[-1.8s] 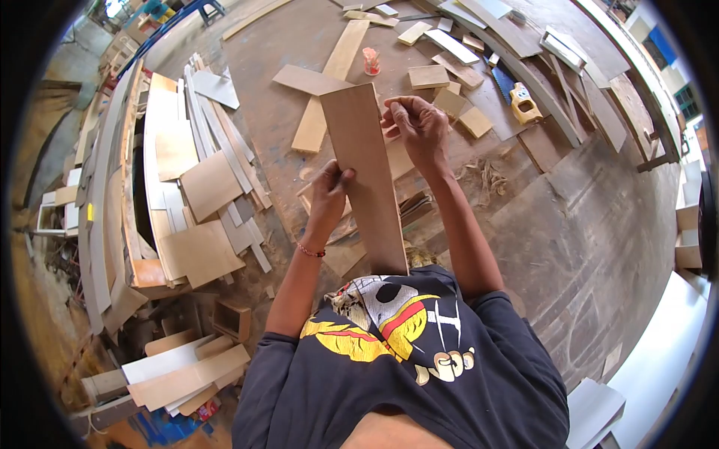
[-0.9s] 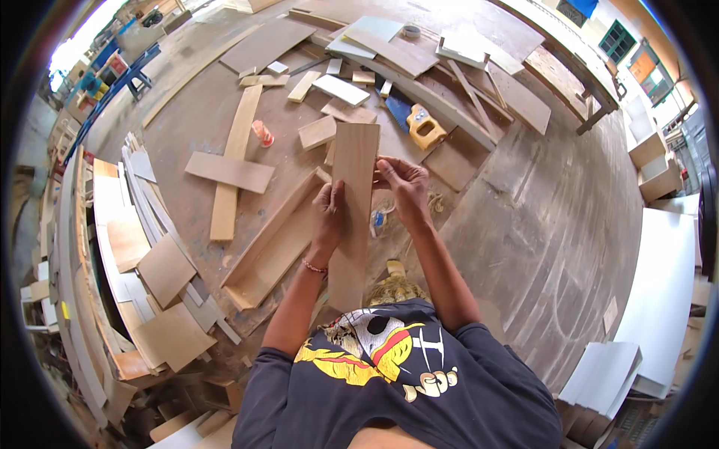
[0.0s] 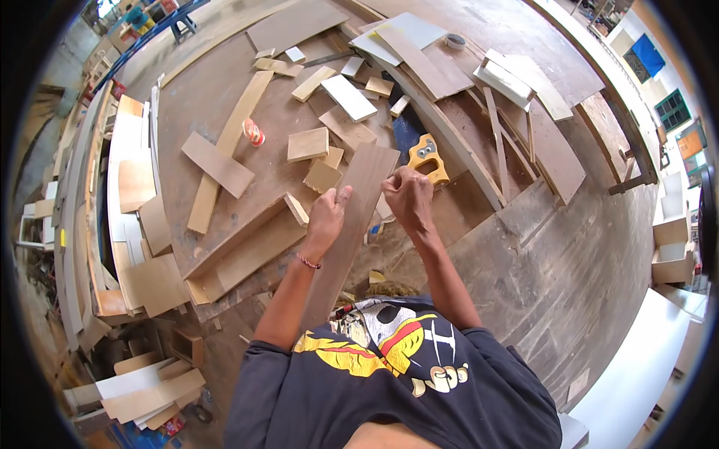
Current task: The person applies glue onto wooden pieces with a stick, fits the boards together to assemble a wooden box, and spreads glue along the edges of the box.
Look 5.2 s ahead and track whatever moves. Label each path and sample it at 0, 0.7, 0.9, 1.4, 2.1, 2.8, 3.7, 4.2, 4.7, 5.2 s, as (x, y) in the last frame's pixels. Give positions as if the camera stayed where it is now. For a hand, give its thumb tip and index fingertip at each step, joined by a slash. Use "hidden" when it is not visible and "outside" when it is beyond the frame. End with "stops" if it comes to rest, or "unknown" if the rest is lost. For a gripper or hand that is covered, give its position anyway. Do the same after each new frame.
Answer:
long plywood board: (352, 224) (355, 227) (355, 224) (362, 220) (210, 249) (239, 261) (242, 256) (243, 255) (242, 255) (248, 253)
left hand: (348, 186)/(336, 207) (352, 189)/(342, 214) (352, 188)/(340, 210) (358, 184)/(348, 205) (157, 261)/(169, 253) (211, 291)/(219, 284) (217, 284)/(224, 283) (217, 287)/(221, 286) (219, 286)/(221, 287) (205, 312)/(201, 313)
right hand: (390, 178)/(396, 179) (392, 175)/(392, 176) (393, 178)/(393, 178) (408, 163)/(402, 176) (295, 274)/(290, 258) (289, 225)/(293, 209) (292, 220)/(293, 208) (292, 216)/(296, 204) (289, 212)/(294, 203) (294, 216)/(296, 204)

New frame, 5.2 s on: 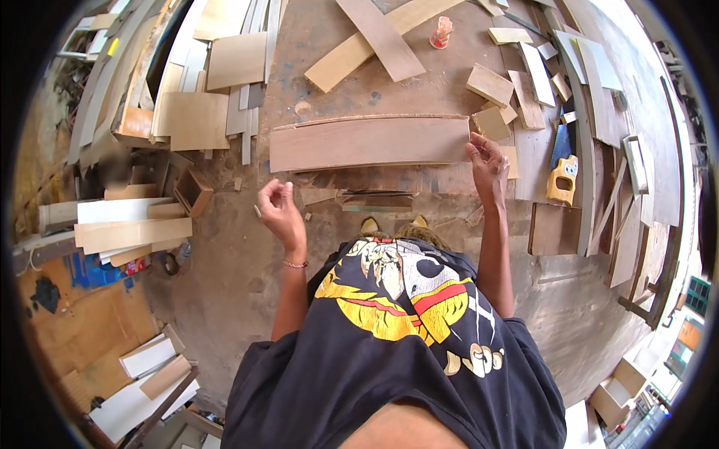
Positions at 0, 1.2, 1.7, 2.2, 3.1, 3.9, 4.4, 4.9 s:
long plywood board: (371, 143) (372, 141) (373, 139) (375, 139) (385, 135) (385, 135) (387, 134) (392, 136)
left hand: (288, 183)/(278, 181) (275, 169)/(265, 155) (281, 169)/(270, 153) (285, 169)/(275, 153) (320, 174)/(308, 114) (305, 175)/(269, 119) (299, 167)/(291, 155) (308, 168)/(285, 150)
right hand: (468, 146)/(472, 135) (460, 162)/(472, 138) (459, 164)/(472, 136) (460, 164)/(472, 136) (450, 166)/(454, 105) (471, 163)/(500, 124) (469, 166)/(471, 149) (466, 165)/(476, 150)

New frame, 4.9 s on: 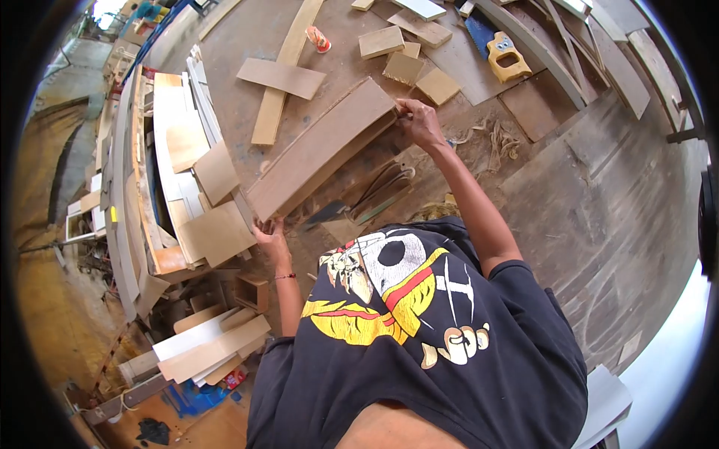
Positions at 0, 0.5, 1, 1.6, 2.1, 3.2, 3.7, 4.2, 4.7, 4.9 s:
long plywood board: (319, 146) (314, 150) (314, 150) (314, 150) (314, 151) (314, 149) (312, 149) (304, 144) (330, 102) (336, 87)
small light wooden block: (438, 86) (438, 86) (438, 86) (433, 95) (386, 148) hidden hidden (371, 118) (426, 69) (451, 42)
left hand: (279, 215)/(258, 213) (297, 222)/(293, 218) (322, 174)/(347, 169) (350, 177)/(351, 172) (317, 158)/(330, 154) (314, 160)/(321, 156) (313, 158)/(320, 154) (299, 157)/(306, 151) (329, 106)/(335, 100) (344, 83)/(350, 79)
right hand: (399, 120)/(396, 101) (384, 139)/(391, 131) (436, 99)/(457, 78) (434, 106)/(443, 90) (398, 163)/(396, 145) (366, 136)/(373, 127) (368, 134)/(373, 124) (374, 131)/(380, 127) (428, 72)/(433, 77) (446, 57)/(447, 61)

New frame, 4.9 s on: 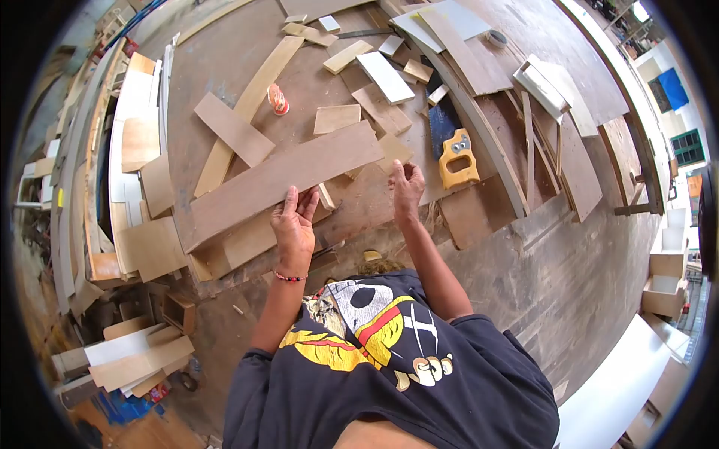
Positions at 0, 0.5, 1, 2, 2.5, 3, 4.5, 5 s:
long plywood board: (283, 181) (258, 187) (259, 189) (249, 195) (232, 216) (234, 217) (242, 209) (265, 162)
square brown wooden block: (363, 137) (363, 137) (354, 140) (371, 155) (292, 221) (295, 218) (306, 214) (383, 136)
left hand: (291, 187)/(297, 181) (258, 193)/(265, 187) (261, 195)/(268, 190) (246, 207)/(254, 202) (228, 232)/(236, 225) (232, 231)/(239, 227) (236, 224)/(243, 218) (269, 167)/(275, 163)
right hand: (396, 162)/(396, 164) (370, 151)/(376, 137) (359, 147)/(366, 123) (384, 159)/(379, 150) (298, 244)/(304, 238) (293, 232)/(297, 226) (309, 232)/(315, 226) (383, 149)/(386, 142)

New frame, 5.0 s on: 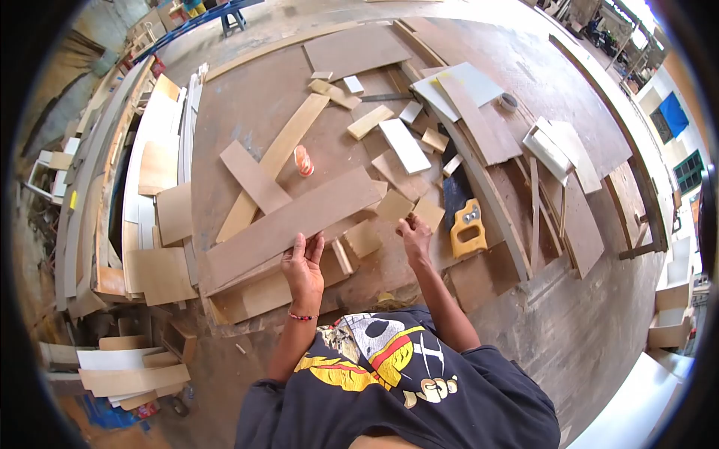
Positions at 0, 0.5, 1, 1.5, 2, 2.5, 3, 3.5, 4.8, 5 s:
long plywood board: (292, 227) (332, 202) (343, 187) (362, 162) (339, 162) (305, 190) (251, 239) (244, 271) (237, 273) (239, 274)
small tan plywood block: (435, 139) (435, 139) (435, 139) (431, 138) (434, 139) (402, 190) (329, 270) (312, 273) (313, 265) (313, 266)
left hand: (298, 234)/(303, 231) (337, 214)/(343, 213) (351, 196)/(357, 196) (367, 170)/(372, 170) (340, 170)/(347, 169) (307, 201)/(313, 198) (255, 250)/(263, 247) (245, 282)/(254, 279) (235, 282)/(242, 277) (237, 283)/(245, 277)
right hand: (400, 220)/(403, 213) (413, 184)/(410, 193) (423, 162)/(420, 169) (436, 149)/(440, 135) (448, 137)/(437, 142) (412, 194)/(402, 186) (336, 283)/(336, 274) (314, 294)/(313, 283) (312, 290)/(315, 273) (312, 290)/(315, 273)

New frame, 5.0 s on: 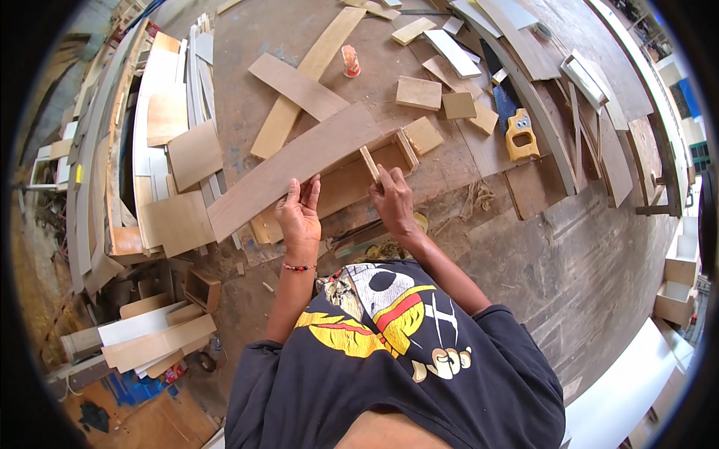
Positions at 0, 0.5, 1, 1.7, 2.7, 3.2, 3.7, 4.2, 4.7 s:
long plywood board: (292, 169) (315, 171) (313, 165) (330, 129) (310, 195) (298, 113) (309, 107) (315, 115) (315, 115)
small tan plywood block: (370, 164) (375, 172) (378, 172) (449, 73) (454, 79) stops
left hand: (291, 179)/(298, 173) (317, 181)/(323, 178) (314, 175)/(321, 170) (333, 133)/(338, 132) (334, 201)/(345, 198) (323, 190)/(325, 177) (314, 159)/(312, 150) (337, 101)/(330, 97) (357, 76)/(329, 55)
right hand: (375, 187)/(380, 165) (375, 186)/(379, 165) (381, 188)/(385, 172) (455, 83)/(456, 79) (389, 192)/(367, 136) (380, 147)/(384, 111) (352, 82)/(354, 103) (357, 81)/(365, 81) (362, 54)/(359, 47)

